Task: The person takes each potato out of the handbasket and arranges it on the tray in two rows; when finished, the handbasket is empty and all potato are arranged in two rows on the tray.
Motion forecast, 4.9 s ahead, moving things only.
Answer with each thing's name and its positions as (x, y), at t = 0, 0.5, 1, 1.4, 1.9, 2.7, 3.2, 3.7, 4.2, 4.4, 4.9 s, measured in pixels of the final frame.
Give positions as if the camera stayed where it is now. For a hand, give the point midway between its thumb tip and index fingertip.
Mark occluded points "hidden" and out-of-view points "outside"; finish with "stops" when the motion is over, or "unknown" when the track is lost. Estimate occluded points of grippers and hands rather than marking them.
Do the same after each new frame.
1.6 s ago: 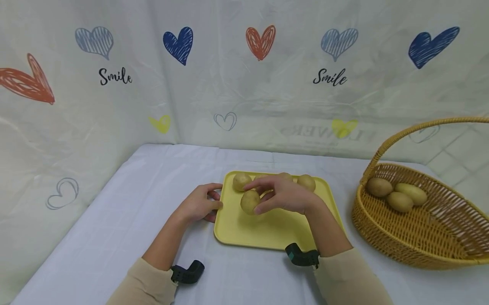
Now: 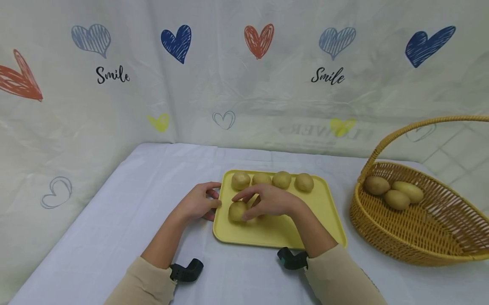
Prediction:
right hand: (244, 211) (253, 206) (263, 201) (275, 196) (291, 189) (313, 177) (335, 168) (363, 165) (385, 166) (390, 168) (396, 167)

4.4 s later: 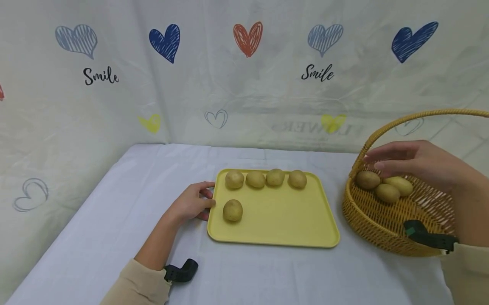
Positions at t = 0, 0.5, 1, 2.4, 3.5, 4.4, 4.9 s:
yellow-brown potato: (387, 194) (387, 194) (387, 194) (387, 195) (384, 197) (383, 185) (380, 175)
right hand: (379, 162) (385, 161) (389, 161) (395, 189) (389, 195) (388, 182) (384, 172)

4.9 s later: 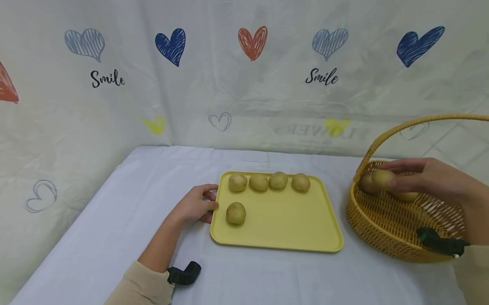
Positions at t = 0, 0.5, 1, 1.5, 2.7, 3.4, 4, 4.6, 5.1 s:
yellow-brown potato: (384, 180) (377, 172) (370, 167) (356, 170) (315, 177) (301, 184) (289, 192) (276, 200) (268, 205)
right hand: (389, 177) (385, 168) (378, 165) (364, 165) (322, 175) (309, 182) (297, 190) (282, 200) (274, 205)

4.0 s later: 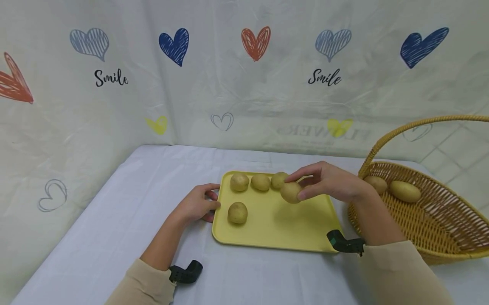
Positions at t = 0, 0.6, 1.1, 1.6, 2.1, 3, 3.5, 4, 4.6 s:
yellow-brown potato: (292, 192) (279, 201) (270, 206) (265, 213) stops
right hand: (299, 190) (284, 200) (276, 205) (270, 212) (267, 215) (271, 209) (277, 202) (289, 196) (304, 188)

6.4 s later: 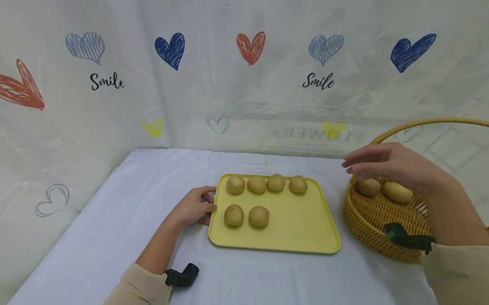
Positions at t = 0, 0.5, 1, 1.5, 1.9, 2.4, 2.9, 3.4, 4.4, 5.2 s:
yellow-brown potato: (368, 186) (368, 186) (368, 186) (368, 186) (368, 186) (368, 186) (365, 189) (364, 189) (372, 175) (376, 174)
right hand: (356, 166) (371, 167) (379, 164) (385, 168) (395, 173) (382, 181) (374, 185) (372, 186) (380, 173) (391, 170)

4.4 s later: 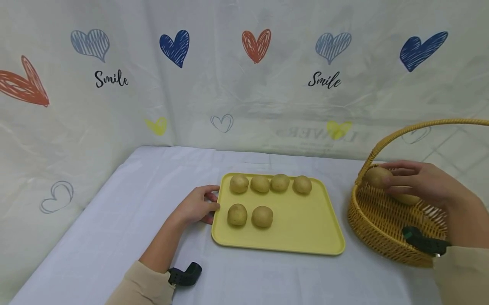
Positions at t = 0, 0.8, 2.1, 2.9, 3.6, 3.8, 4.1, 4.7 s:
yellow-brown potato: (379, 177) (384, 175) (380, 185) (355, 184) (333, 187) (327, 188) (323, 189) (303, 201)
right hand: (387, 174) (398, 172) (391, 181) (367, 180) (345, 184) (339, 186) (332, 186) (312, 198)

